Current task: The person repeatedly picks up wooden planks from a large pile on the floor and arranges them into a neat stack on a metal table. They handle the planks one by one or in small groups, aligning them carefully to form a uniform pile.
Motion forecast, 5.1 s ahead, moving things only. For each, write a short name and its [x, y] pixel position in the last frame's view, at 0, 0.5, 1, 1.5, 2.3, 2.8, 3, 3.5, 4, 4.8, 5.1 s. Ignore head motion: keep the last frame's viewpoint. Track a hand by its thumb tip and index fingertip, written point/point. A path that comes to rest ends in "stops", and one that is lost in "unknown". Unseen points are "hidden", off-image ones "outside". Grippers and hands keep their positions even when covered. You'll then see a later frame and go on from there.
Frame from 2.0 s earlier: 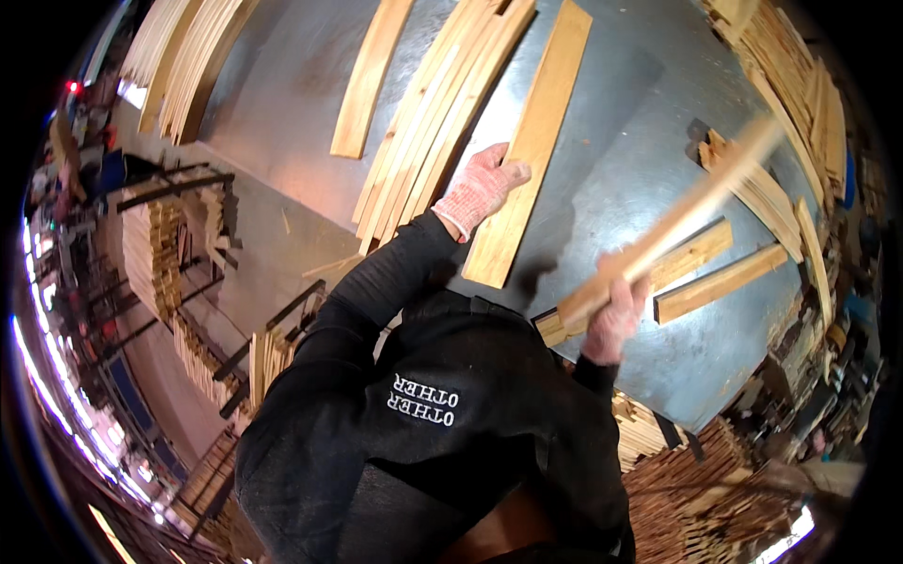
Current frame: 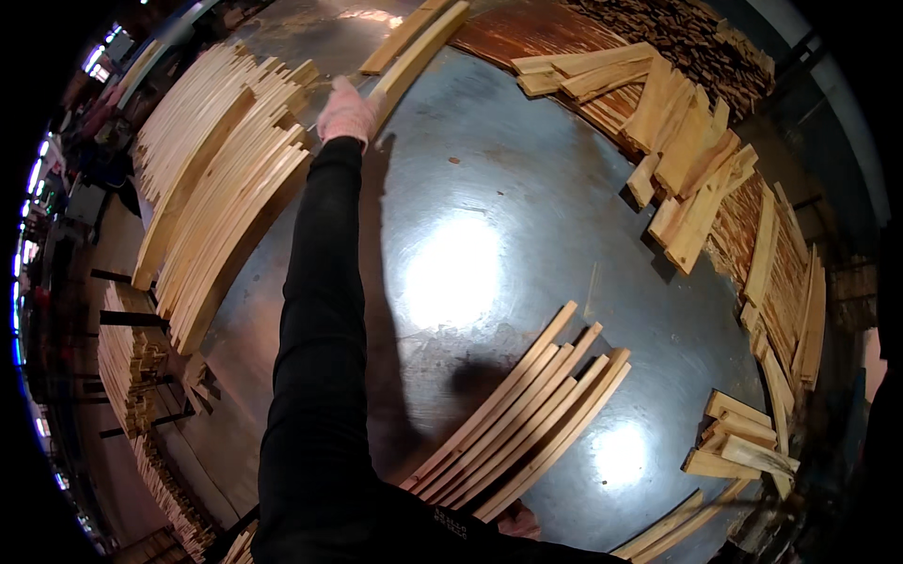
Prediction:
bundle of planks on edge: [522, 423] [475, 393] [436, 376] stops
pale wooden plank: hidden [744, 452] [744, 452] [732, 470] [756, 412] [750, 416] [715, 427] [709, 387] [642, 492] [568, 497] [570, 489]
reddish wooden plank: hidden hidden hidden hidden [697, 432] [697, 432] [697, 432] [728, 426] [661, 487] [648, 489] [648, 489]
light wooden plank: hidden hidden hidden hidden [775, 480] [744, 427] [735, 445] [712, 496] stops
left hand: [386, 100]/[359, 99] [445, 394]/[447, 368] [696, 466]/[724, 431] [669, 498]/[673, 467] [728, 355]/[753, 343] [692, 416]/[724, 385] [658, 497]/[640, 468] [628, 417]/[639, 384] [621, 516]/[609, 482] [530, 556]/[518, 523] [475, 494]/[453, 464]
right hand: [500, 494]/[505, 483] [482, 460]/[494, 442] outside [633, 540]/[665, 539] [688, 528]/[712, 514] [745, 464]/[758, 441] [723, 495]/[729, 479] [698, 495]/[722, 480] [605, 557]/[646, 537] [532, 533]/[585, 508] [528, 527]/[583, 507]

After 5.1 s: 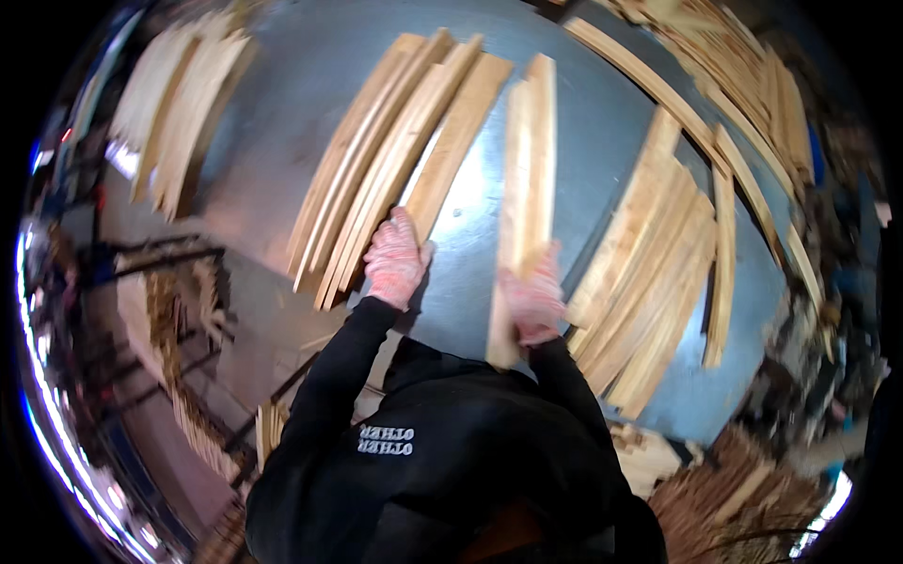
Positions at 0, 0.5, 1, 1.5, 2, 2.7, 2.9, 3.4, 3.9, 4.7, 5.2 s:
bundle of planks on edge: [370, 162] [379, 171] [398, 160] stops
reddish wooden plank: [624, 211] [624, 211] [636, 198] [563, 220] [514, 185] [504, 186] [504, 186] [501, 168] [472, 154] hidden hidden
tan wooden plank: hidden hidden [657, 288] [658, 285] [657, 230] [595, 256] [570, 241] [517, 183] [486, 159] hidden hidden
tan wooden plank: hidden hidden hidden hidden [600, 302] [648, 217] [589, 234] [575, 220] hidden hidden hidden
long wooden plank: hidden hidden hidden hidden hidden hidden hidden hidden [659, 50] [604, 140] [528, 114]
light wooden plank: hidden hidden hidden hidden hidden hidden hidden hidden hidden [562, 70] [559, 120]
left hand: [430, 246]/[395, 212] [302, 212]/[293, 220] [529, 255]/[527, 232] [537, 277]/[531, 261] [471, 270]/[458, 243] [569, 322]/[566, 312] [561, 280]/[553, 272] [479, 255]/[462, 238] [450, 278]/[421, 256] [570, 247]/[571, 238] [508, 247]/[484, 218]
right hand: [496, 271]/[552, 242] [399, 257]/[423, 218] [576, 266]/[615, 260] [615, 328]/[658, 312] [594, 298]/[621, 284] [606, 270]/[594, 254] [573, 260]/[587, 243] [543, 258]/[580, 237] [695, 111]/[711, 83] [584, 187]/[588, 173] [564, 198]/[570, 186]

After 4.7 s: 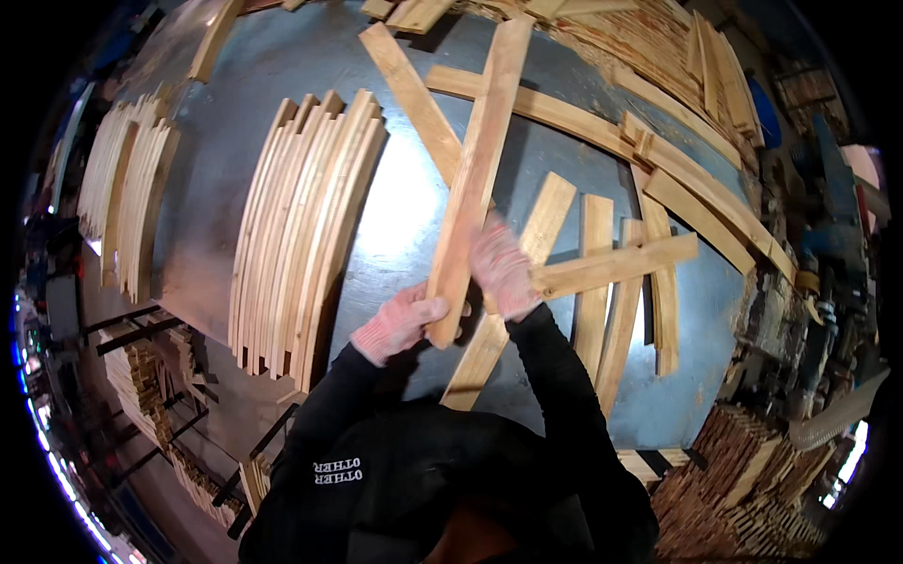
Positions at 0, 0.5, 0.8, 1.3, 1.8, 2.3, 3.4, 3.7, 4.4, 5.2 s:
long wooden plank: [477, 176] [417, 159] [421, 165] [403, 205] [435, 182] [405, 198] hidden hidden hidden hidden
light wooden plank: [420, 113] [441, 161] [429, 165] [439, 173] [449, 183] [425, 183] hidden hidden hidden hidden
reddish wooden plank: hidden [616, 124] [560, 123] [574, 127] [546, 159] [505, 236] [483, 218] [400, 208] hidden hidden
wooden plank with dark knot: [600, 268] [600, 268] [600, 268] [600, 268] [600, 268] [600, 268] [600, 268] [600, 268] [544, 219] [406, 254]
pale wooden plank: [515, 275] [515, 275] [515, 275] [515, 275] [515, 275] [515, 275] [515, 275] [515, 275] [515, 275] [466, 280]
left hand: [446, 300]/[460, 285] [411, 298]/[386, 272] [440, 285]/[408, 257] [391, 329]/[410, 304] [408, 294]/[393, 269] [392, 308]/[391, 283] [333, 202]/[354, 181] [355, 305]/[381, 269] [467, 304]/[466, 261] [400, 308]/[408, 299]
right hand: [458, 233]/[469, 213] [453, 242]/[463, 227] [571, 141]/[585, 83] [636, 164]/[645, 117] [576, 160]/[538, 141] [518, 194]/[505, 195] [488, 225]/[483, 229] [374, 263]/[375, 254] [496, 316]/[548, 298] [470, 314]/[472, 277]

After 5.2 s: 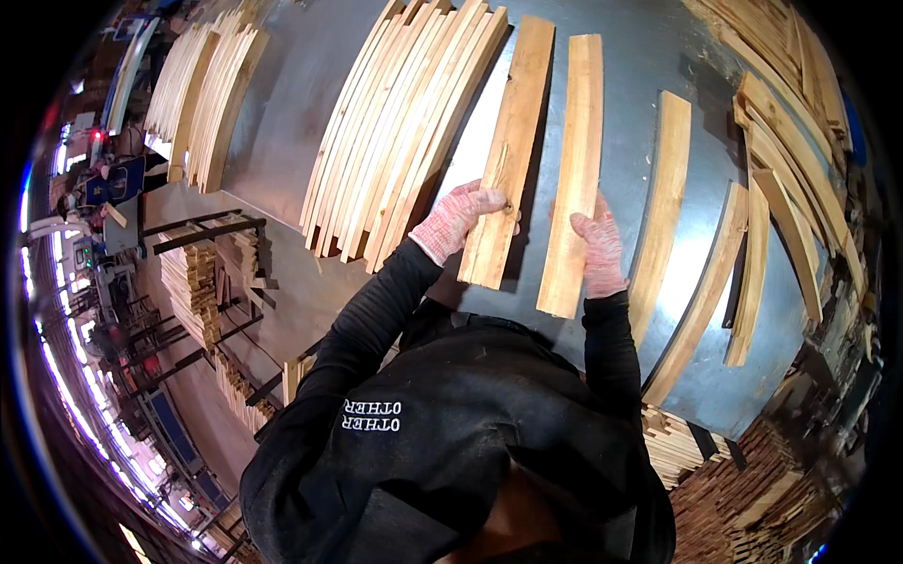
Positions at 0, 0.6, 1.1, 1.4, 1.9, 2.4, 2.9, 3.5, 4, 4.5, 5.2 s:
wooden plank with dark knot: [511, 148] [490, 127] [484, 105] [479, 113] hidden hidden hidden hidden hidden hidden hidden
long wooden plank: hidden [673, 33] outside outside outside outside outside [457, 161] [479, 143] hidden hidden
pair of wooden planks: hidden hidden hidden hidden hidden hidden hidden hidden hidden [552, 164] [528, 127]
left hand: [501, 196]/[509, 193] [469, 210]/[475, 201] [441, 204]/[427, 168] [444, 212]/[414, 170] [440, 199]/[430, 158] [463, 205]/[456, 173] [439, 199]/[414, 162] [373, 261]/[391, 270] [426, 226]/[398, 200] [484, 207]/[443, 166] [563, 219]/[541, 150]
right hand: [573, 216]/[576, 185] [504, 138]/[487, 129] [686, 39]/[700, 6] [649, 38]/[656, 4] [678, 76]/[688, 52] [723, 25]/outside [628, 61]/[620, 45] [450, 139]/[474, 146] [500, 149]/[528, 150] [559, 151]/[584, 144] [551, 170]/[571, 141]

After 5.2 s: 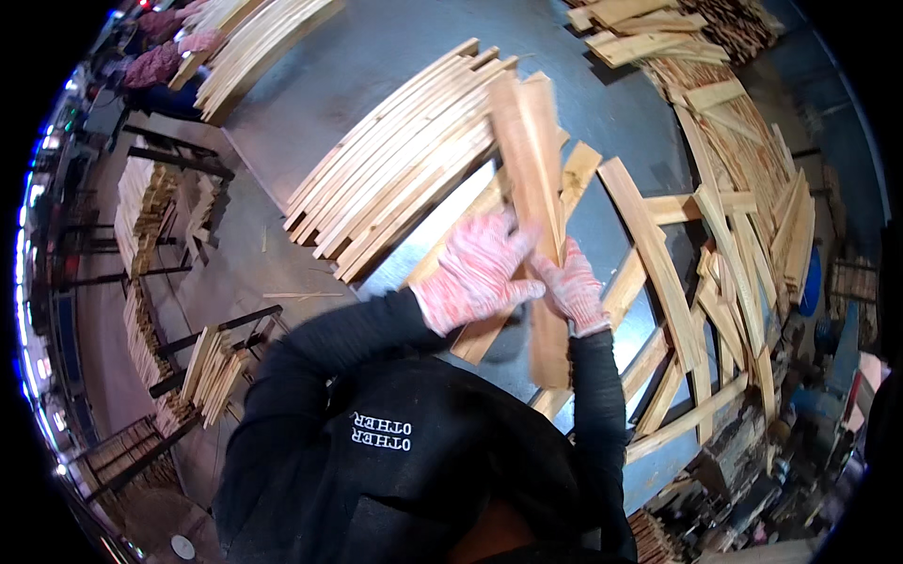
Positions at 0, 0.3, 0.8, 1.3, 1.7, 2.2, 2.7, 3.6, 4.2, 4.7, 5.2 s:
bundle of planks on edge: [402, 155] [402, 155] [402, 155] [402, 155] [420, 154] [431, 142] stops
pair of wooden planks: [536, 211] [437, 171] [319, 66] [265, 34] [255, 41] [255, 41] [255, 41] hidden hidden hidden hidden
knotty orange plank: [472, 140] [472, 140] [472, 140] [472, 140] [519, 180] [558, 184] [636, 22] hidden hidden hidden hidden
pale wooden plank: hidden hidden hidden hidden hidden hidden [631, 223] [529, 184] [527, 215] [518, 212] [521, 205]
reddish wooden plank: hidden hidden hidden hidden hidden hidden [669, 198] [602, 193] [546, 215] [572, 229] hidden
left hand: [536, 298]/[540, 235] [399, 171]/[401, 153] [293, 124]/[282, 112] [241, 68]/[230, 54] [378, 145]/[379, 114] [436, 319]/[461, 263] [584, 54]/[561, 25] [514, 173]/[542, 206] [533, 211]/[537, 222] [513, 221]/[514, 224] [514, 243]/[510, 235]
right hand: [537, 253]/[561, 234] [514, 193]/[527, 146] [486, 265]/[533, 262] [443, 252]/[495, 251] [492, 261]/[539, 251] [515, 239]/[531, 221] [581, 162]/[624, 146] [593, 261]/[573, 248] [614, 233]/[626, 233] [578, 245]/[554, 233] [595, 277]/[623, 262]

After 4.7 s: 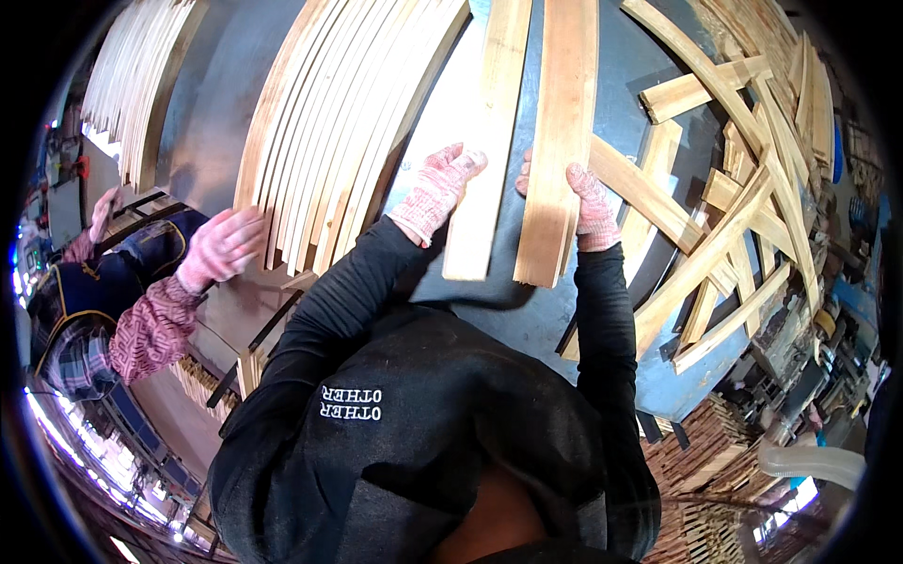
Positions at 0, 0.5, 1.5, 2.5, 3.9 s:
wooden plank with knots: hidden hidden [488, 2] [418, 65] [432, 142]
left hand: [483, 156]/[487, 155] [492, 183]/[488, 169] [470, 11]/[485, 29] [397, 112]/[411, 107] [445, 184]/[452, 177]
right hand: [572, 166]/[539, 152] [603, 190]/[633, 163] [534, 36]/[547, 22] [527, 27]/[559, 7] [496, 202]/[547, 172]

